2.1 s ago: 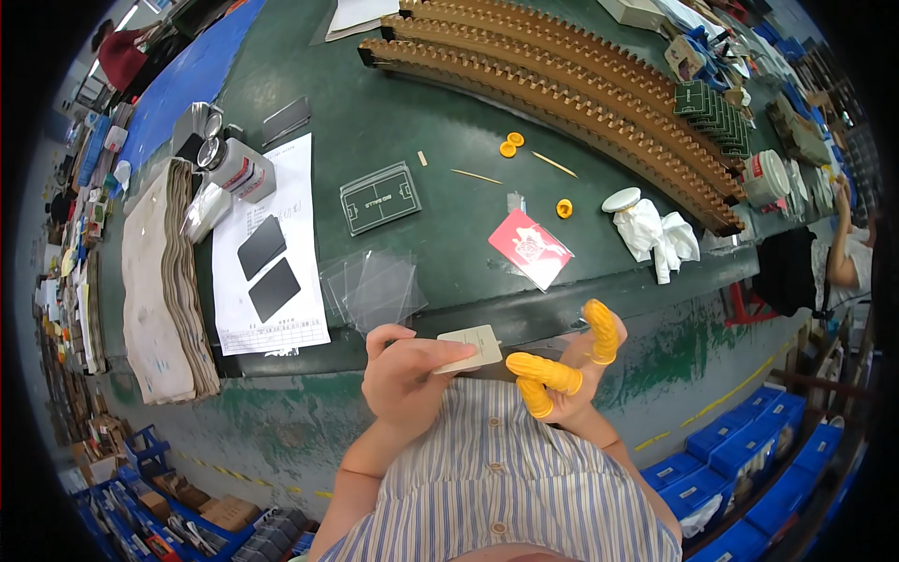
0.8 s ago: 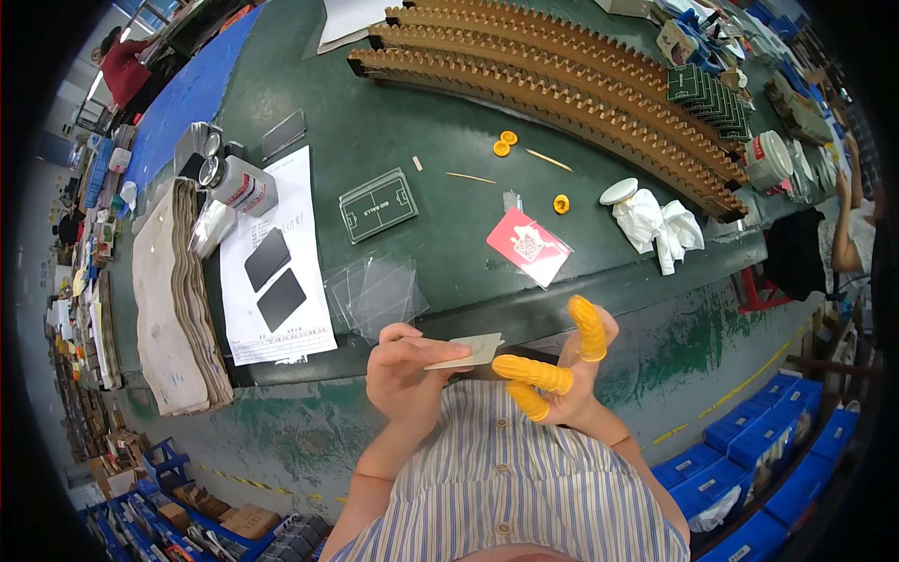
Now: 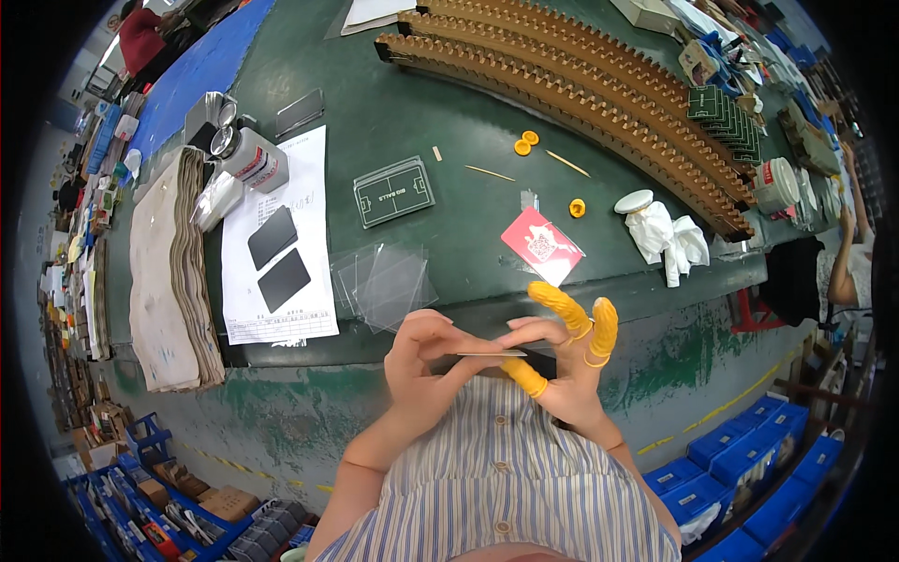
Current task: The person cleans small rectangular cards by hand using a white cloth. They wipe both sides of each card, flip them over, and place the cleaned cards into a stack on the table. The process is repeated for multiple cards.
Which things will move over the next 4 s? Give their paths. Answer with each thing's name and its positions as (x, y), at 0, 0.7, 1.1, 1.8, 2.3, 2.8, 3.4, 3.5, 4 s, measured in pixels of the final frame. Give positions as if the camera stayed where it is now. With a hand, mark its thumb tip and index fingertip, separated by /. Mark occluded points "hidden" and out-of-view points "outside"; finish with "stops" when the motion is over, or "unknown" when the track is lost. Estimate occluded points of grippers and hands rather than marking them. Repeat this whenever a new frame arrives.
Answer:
cream printed card: (485, 354) (502, 342) (488, 345) (484, 353) (479, 349) (469, 338) (486, 332) (486, 332) (478, 344)
left hand: (485, 357)/(453, 335) (490, 350)/(478, 342) (475, 350)/(460, 350) (472, 348)/(451, 348) (470, 348)/(445, 346) (463, 341)/(440, 340) (477, 339)/(460, 340) (477, 339)/(461, 341) (480, 347)/(464, 344)
right hand: (506, 364)/(584, 290) (524, 354)/(602, 267) (533, 358)/(551, 339) (525, 374)/(535, 357) (520, 376)/(526, 354) (557, 284)/(577, 251) (550, 275)/(563, 245) (550, 275)/(564, 246) (562, 291)/(584, 258)

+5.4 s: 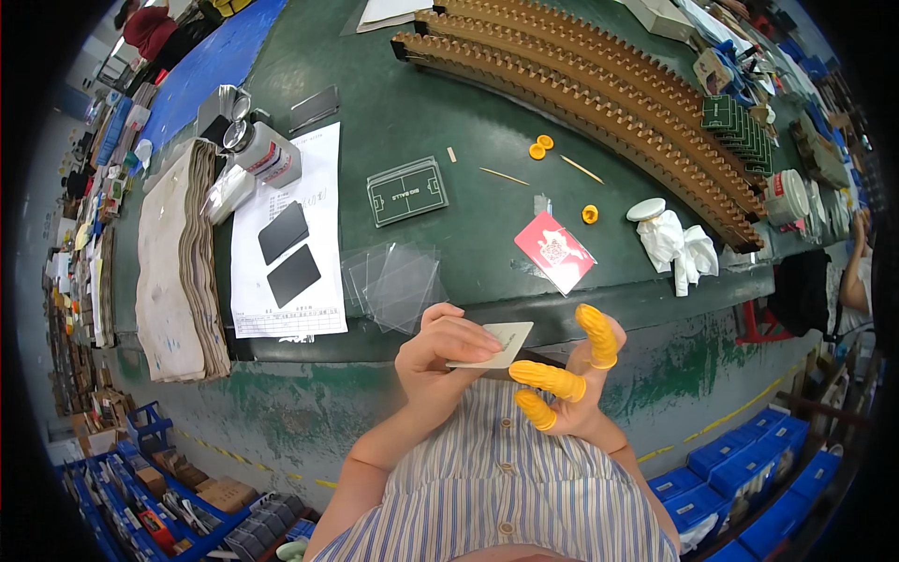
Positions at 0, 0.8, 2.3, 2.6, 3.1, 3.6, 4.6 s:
right hand: (514, 391)/(513, 366) (525, 366)/(521, 354) (532, 370)/(534, 348) (525, 374)/(525, 359) (525, 370)/(529, 346) (523, 372)/(525, 347) (507, 385)/(507, 355)

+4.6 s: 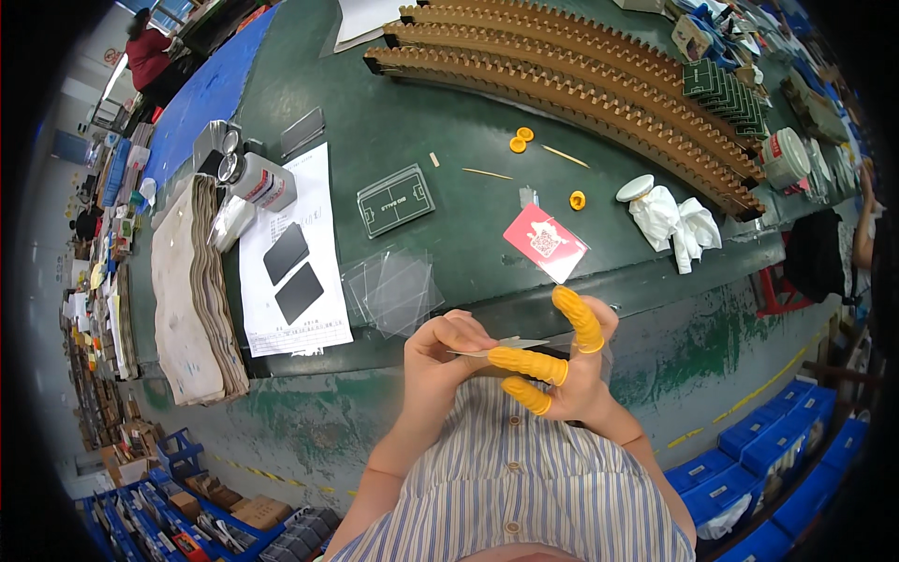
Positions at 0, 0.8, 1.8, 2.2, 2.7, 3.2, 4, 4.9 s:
cream printed card: (497, 347) (489, 344) (485, 352) (477, 349) (475, 333) (498, 339) (510, 344) (506, 348)
left hand: (494, 356)/(471, 353) (482, 353)/(446, 350) (476, 360)/(443, 366) (467, 359)/(435, 365) (475, 364)/(473, 376) (494, 354)/(492, 346) (512, 349)/(504, 325) (503, 357)/(489, 329)
right hand: (506, 380)/(500, 350) (536, 361)/(541, 324) (529, 368)/(528, 346) (550, 353)/(555, 322) (546, 366)/(592, 310) (524, 363)/(559, 321) (544, 356)/(623, 287) (533, 364)/(586, 305)

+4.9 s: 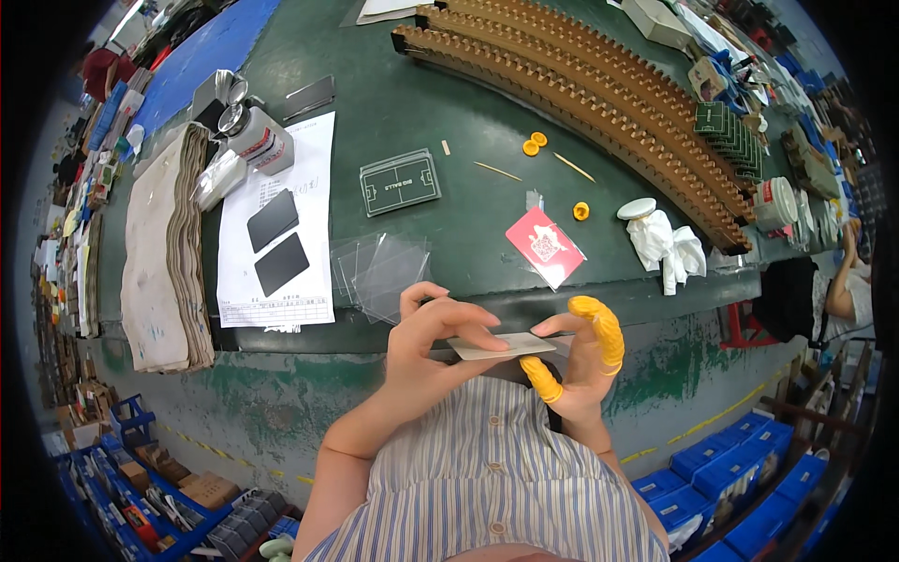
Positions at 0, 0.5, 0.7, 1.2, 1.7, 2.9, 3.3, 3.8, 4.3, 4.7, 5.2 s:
cream printed card: (501, 346) (502, 339) (501, 340) (505, 338) (505, 339) (497, 342) (486, 337) (501, 348) (518, 335) (479, 318) (448, 332)
left hand: (496, 355)/(489, 324) (499, 353)/(491, 317) (504, 355)/(490, 318) (496, 351)/(487, 316) (497, 354)/(482, 319) (487, 349)/(465, 320) (474, 344)/(444, 308) (483, 355)/(467, 326) (502, 355)/(495, 291) (481, 327)/(467, 304) (449, 338)/(436, 320)
right hand: (522, 365)/(588, 312) (499, 384)/(513, 356) (490, 386)/(495, 363) (505, 375)/(507, 357) (497, 379)/(498, 361) (505, 376)/(505, 356) (543, 352)/(547, 332) (525, 356)/(560, 319) (541, 384)/(566, 351) (624, 280)/(657, 258) (674, 265)/(690, 262)

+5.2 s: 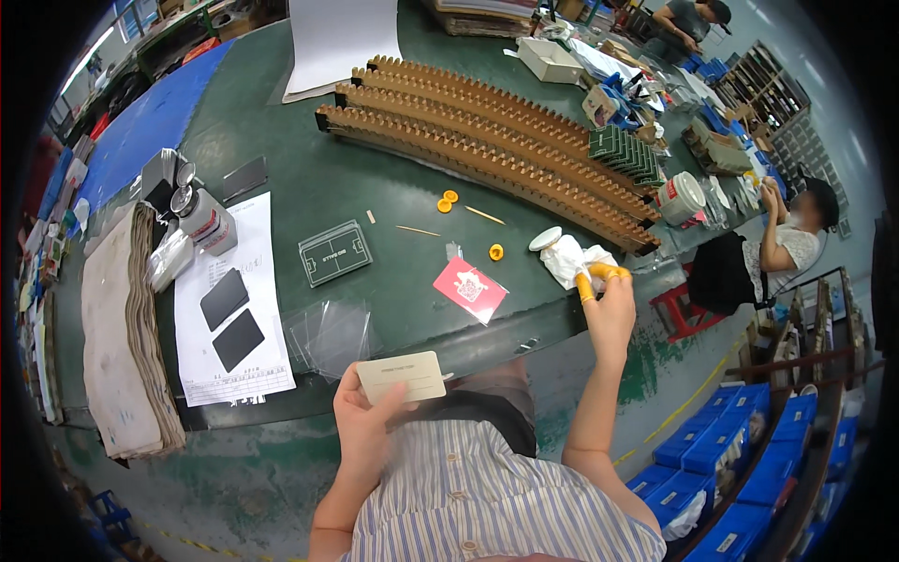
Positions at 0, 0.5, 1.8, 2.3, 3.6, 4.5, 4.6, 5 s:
cream printed card: (400, 378) (353, 401) (305, 387) (329, 389) (476, 382) (439, 352) stops
white cloth: (601, 266) (574, 326) (197, 189) (216, 164) (480, 338) (498, 299) (498, 300) (475, 310)
left hand: (403, 383)/(388, 370) (354, 405)/(340, 391) (309, 389)/(297, 370) (331, 393)/(329, 369) (490, 381)/(488, 366) (448, 348)/(449, 326) (448, 345)/(447, 324) (448, 340)/(448, 322)
right hand: (593, 279)/(607, 271) (605, 308)/(582, 294) (216, 172)/(202, 184) (233, 173)/(216, 167) (506, 351)/(491, 343) (509, 311)/(497, 298) (509, 314)/(495, 300) (495, 328)/(477, 310)

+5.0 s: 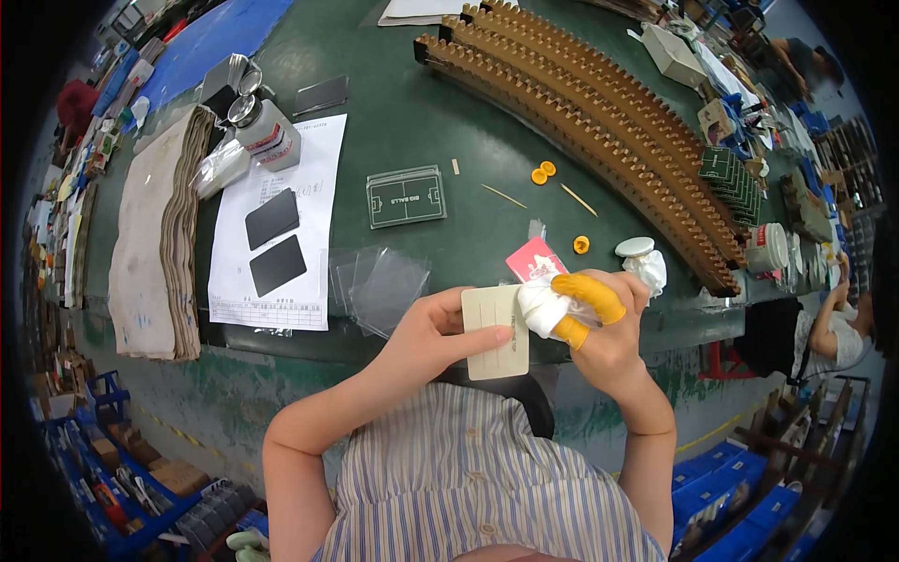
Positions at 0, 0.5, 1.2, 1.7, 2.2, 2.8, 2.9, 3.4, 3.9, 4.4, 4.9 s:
cream printed card: (494, 332) (483, 302) (488, 299) (494, 309) (510, 328) (504, 330) (505, 332) (504, 327) (502, 320) stops
white cloth: (544, 305) (549, 340) (584, 320) (568, 300) (581, 293) (592, 323) (590, 322) (576, 343) (571, 358) (572, 355) (594, 341)
left hand: (507, 332)/(511, 308) (498, 303)/(497, 282) (500, 302)/(487, 285) (505, 305)/(483, 293) (507, 329)/(499, 309) (502, 329)/(499, 310) (504, 331)/(498, 310) (507, 326)/(493, 308) (505, 319)/(491, 301) (506, 315)/(487, 300) (505, 313)/(483, 301)
right hand: (557, 330)/(546, 307) (562, 360)/(554, 350) (577, 335)/(574, 307) (539, 335)/(563, 286) (546, 327)/(582, 276) (580, 328)/(585, 317) (580, 329)/(584, 319) (568, 342)/(588, 322) (555, 358)/(582, 338) (561, 355)/(582, 337) (583, 344)/(599, 323)

